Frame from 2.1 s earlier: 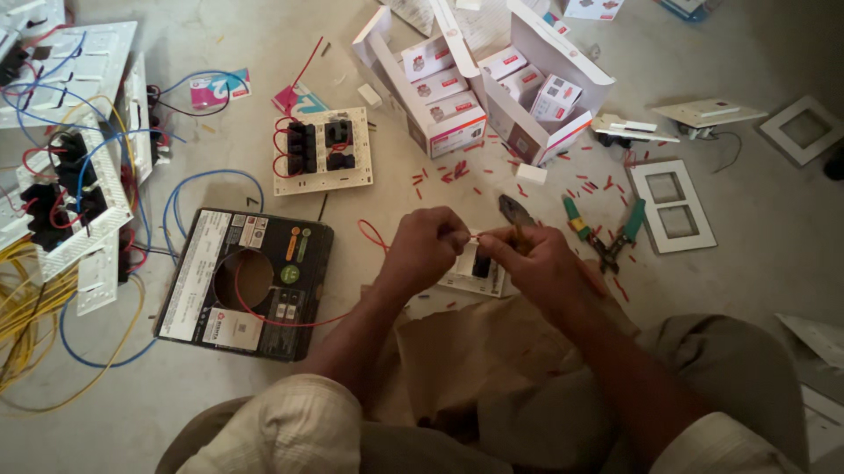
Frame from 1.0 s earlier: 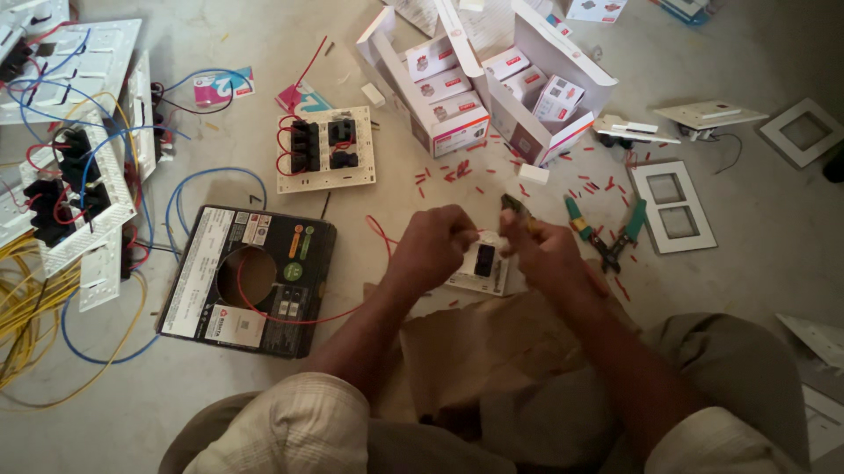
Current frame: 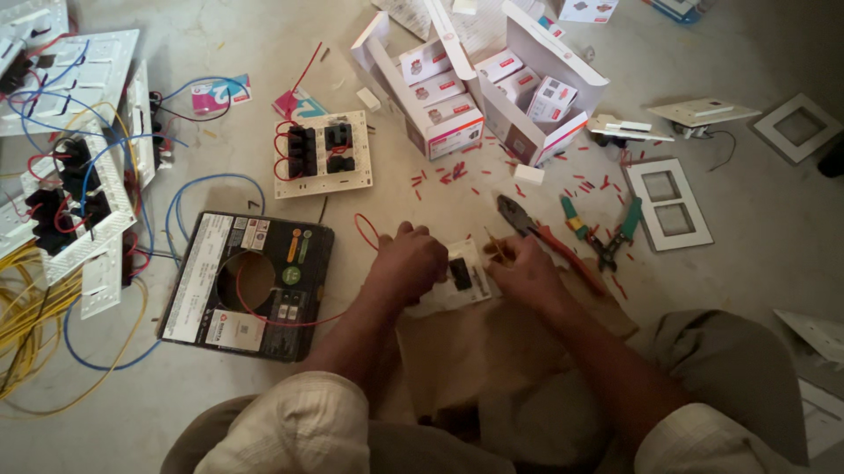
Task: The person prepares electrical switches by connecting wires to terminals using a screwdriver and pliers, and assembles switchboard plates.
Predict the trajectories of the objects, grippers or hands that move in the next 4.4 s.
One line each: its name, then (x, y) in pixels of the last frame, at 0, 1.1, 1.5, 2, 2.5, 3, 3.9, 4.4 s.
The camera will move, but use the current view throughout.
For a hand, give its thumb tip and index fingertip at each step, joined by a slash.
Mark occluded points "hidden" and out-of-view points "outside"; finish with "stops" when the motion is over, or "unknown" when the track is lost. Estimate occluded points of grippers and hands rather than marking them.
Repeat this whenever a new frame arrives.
white switch plate with two black switches: (450, 278) (440, 250) (440, 249) (438, 248) (438, 248) (450, 247) stops
yellow screwdriver: (501, 252) (513, 236) (513, 235) (496, 239) (495, 242) (501, 245) (515, 230) (500, 237)
long red wire: (368, 232) (355, 228) (353, 228) (351, 227) (352, 228) (361, 231) stops
left hand: (431, 279)/(437, 276) (434, 239)/(433, 240) (436, 240)/(434, 239) (433, 235)/(430, 237) (438, 235)/(432, 237) (443, 242)/(442, 243) (441, 236)/(438, 238) (441, 236)/(437, 238)
right hand: (489, 265)/(494, 249) (501, 237)/(508, 226) (504, 238)/(509, 228) (488, 250)/(488, 234) (491, 251)/(489, 243) (482, 238)/(490, 230) (502, 225)/(509, 217) (498, 239)/(502, 232)

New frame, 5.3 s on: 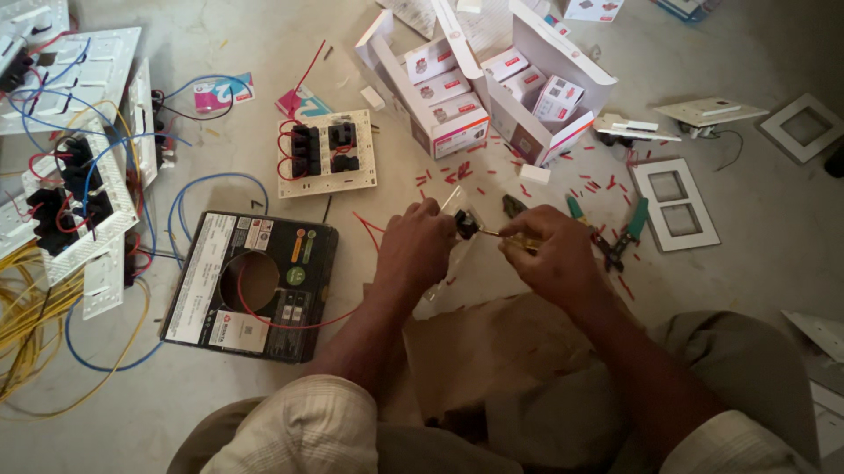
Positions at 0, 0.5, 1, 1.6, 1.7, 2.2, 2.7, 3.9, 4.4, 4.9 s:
white switch plate with two black switches: (456, 246) (457, 245) (457, 245) (460, 247) (460, 247) (459, 247) (459, 247) (483, 257) (464, 219) (486, 224)
yellow screwdriver: (517, 240) (514, 238) (516, 239) (508, 239) (508, 241) (511, 240) (505, 241) hidden (522, 239) (532, 232)
long red wire: (368, 228) (368, 227) (368, 227) (372, 228) (370, 228) (371, 228) (369, 228) (376, 262) (382, 266) (392, 263)
left hand: (448, 238)/(447, 240) (449, 238)/(446, 239) (451, 240)/(448, 240) (449, 240)/(448, 240) (451, 240)/(450, 241) (453, 242)/(451, 240) (453, 243)/(448, 240) (468, 236)/(458, 249) (444, 208)/(446, 233) (472, 219)/(471, 207)
right hand: (501, 244)/(507, 229) (508, 244)/(508, 225) (504, 243)/(507, 226) (511, 239)/(516, 232) (505, 245)/(512, 232) (507, 247)/(511, 237) (507, 244)/(511, 246) (475, 264)/(473, 266) (487, 238)/(477, 238) (496, 231)/(490, 231)

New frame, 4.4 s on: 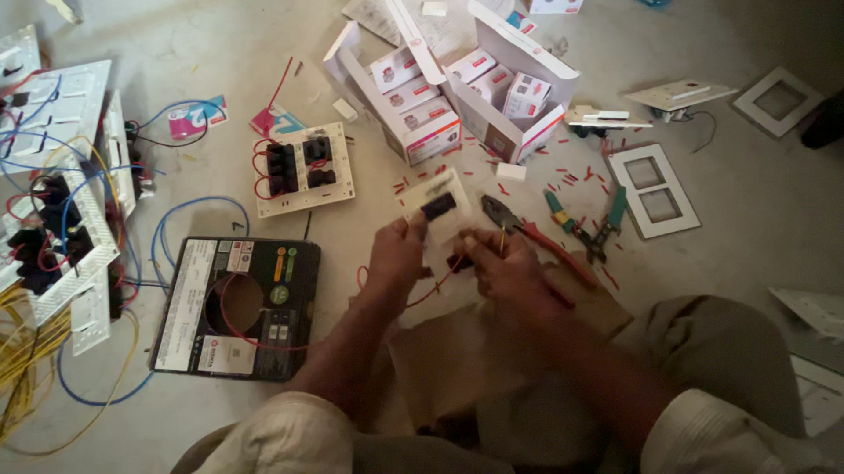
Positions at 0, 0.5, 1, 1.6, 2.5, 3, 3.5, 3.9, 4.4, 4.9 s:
white switch plate with two black switches: (444, 226) (464, 230) (463, 235) (469, 235) (462, 236) (461, 231) (465, 229) (464, 232) (465, 237) (460, 238)
yellow screwdriver: (502, 242) (509, 234) (509, 229) (516, 228) hidden hidden hidden hidden hidden hidden
left hand: (423, 217)/(428, 241) (450, 226)/(449, 214) (447, 230)/(442, 215) (454, 235)/(450, 216) (470, 244)/(442, 213) (466, 247)/(463, 198) (468, 251)/(469, 199) (470, 253)/(463, 197) stops
right hand: (468, 243)/(459, 244) (474, 237)/(468, 237) (479, 239)/(472, 238) (475, 239)/(473, 235) (475, 240)/(471, 243) (471, 247)/(470, 247) (477, 248)/(470, 242) (475, 242)/(476, 246) (479, 242)/(498, 234) (477, 238)/(488, 229)

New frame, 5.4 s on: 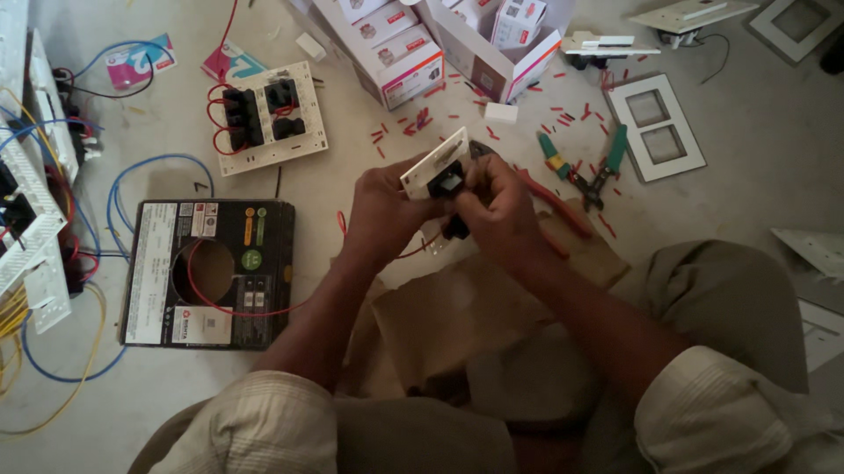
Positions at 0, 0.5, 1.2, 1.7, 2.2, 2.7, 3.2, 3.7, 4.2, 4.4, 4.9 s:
white switch plate with two black switches: (442, 188) (442, 193) (423, 198) stops
long red wire: (343, 225) (339, 226) (320, 222) (324, 225) stops
left hand: (449, 207)/(449, 164) (451, 206)/(447, 164) (431, 189)/(424, 159) (430, 190)/(421, 161) (431, 190)/(423, 159) (431, 191)/(422, 162) (432, 191)/(424, 157) (432, 192)/(422, 161) stops
right hand: (461, 195)/(471, 185) (459, 192)/(467, 187) (489, 205)/(489, 174) (479, 201)/(485, 176) (480, 200)/(486, 175) (476, 201)/(492, 173) (482, 192)/(497, 187) (475, 202)/(497, 177) (478, 190)/(502, 183) (475, 206)/(494, 179) (478, 192)/(499, 182)

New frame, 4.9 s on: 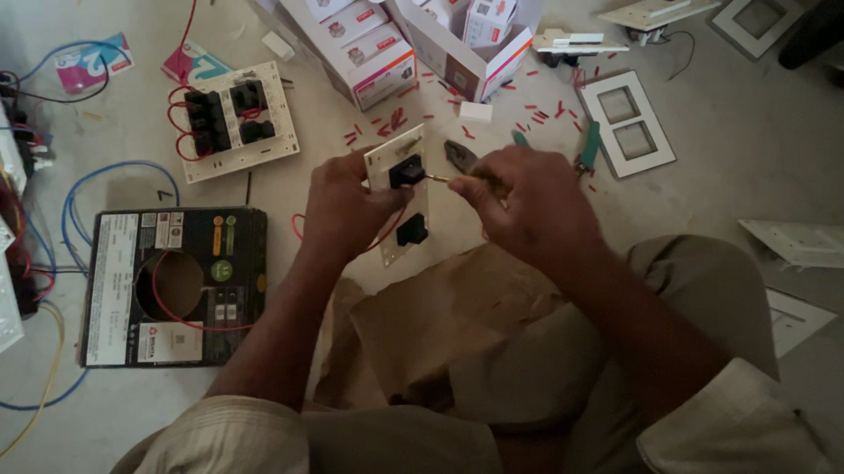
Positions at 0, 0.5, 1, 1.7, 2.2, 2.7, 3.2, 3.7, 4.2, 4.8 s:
yellow screwdriver: (472, 186) (472, 186) (469, 182) (466, 179) (455, 186) (473, 193) (458, 190) (462, 192) (446, 194) (443, 189)
right hand: (454, 190)/(475, 179) (454, 200)/(474, 179) (459, 184)/(473, 185) (450, 191)/(475, 175) (459, 185)/(493, 212) (446, 204)/(475, 182) (452, 203)/(470, 192) (446, 203)/(466, 191) (444, 188)/(470, 207) (443, 201)/(471, 208)

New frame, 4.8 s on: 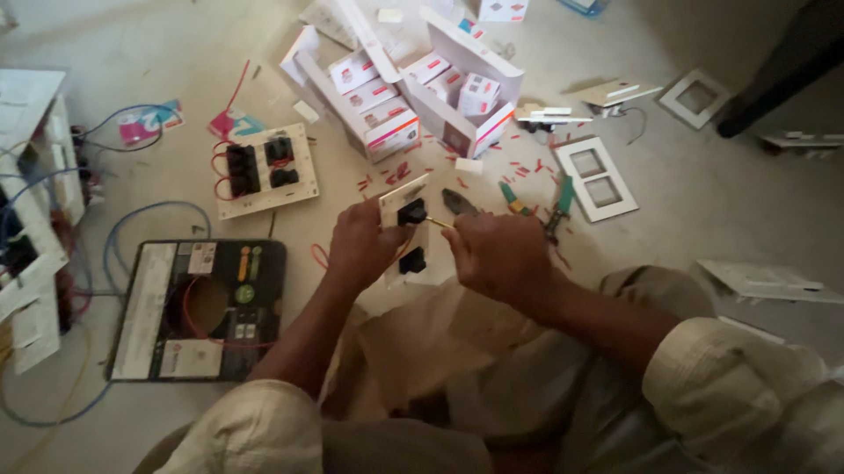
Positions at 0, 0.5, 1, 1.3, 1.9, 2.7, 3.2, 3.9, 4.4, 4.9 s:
white switch plate with two black switches: (407, 232) (403, 233) (404, 234) (404, 236) (395, 230) (441, 279) (457, 263) (480, 239) (493, 200) (443, 219)
yellow screwdriver: (446, 226) (439, 225) (436, 224) (436, 225) (472, 256) hidden hidden hidden hidden (498, 244)
long red wire: (318, 255) (316, 260) (316, 259) (317, 259) (312, 259) (346, 266) (313, 369) (464, 243) (445, 229) (386, 221)
left hand: (410, 225)/(403, 210) (405, 224)/(393, 209) (407, 224)/(399, 209) (406, 224)/(399, 207) (396, 222)/(384, 202) (436, 276)/(443, 205) (445, 271)/(440, 264) (452, 250)/(438, 226) (436, 242)/(433, 227) (362, 225)/(357, 220)
right hand: (446, 236)/(469, 243) (439, 237)/(451, 230) (440, 231)/(460, 241) (440, 220)/(454, 235) (473, 263)/(476, 255) (473, 249)/(475, 272) (497, 232)/(493, 255) (521, 216)/(509, 252) (570, 182)/(550, 206) (494, 200)/(489, 218)

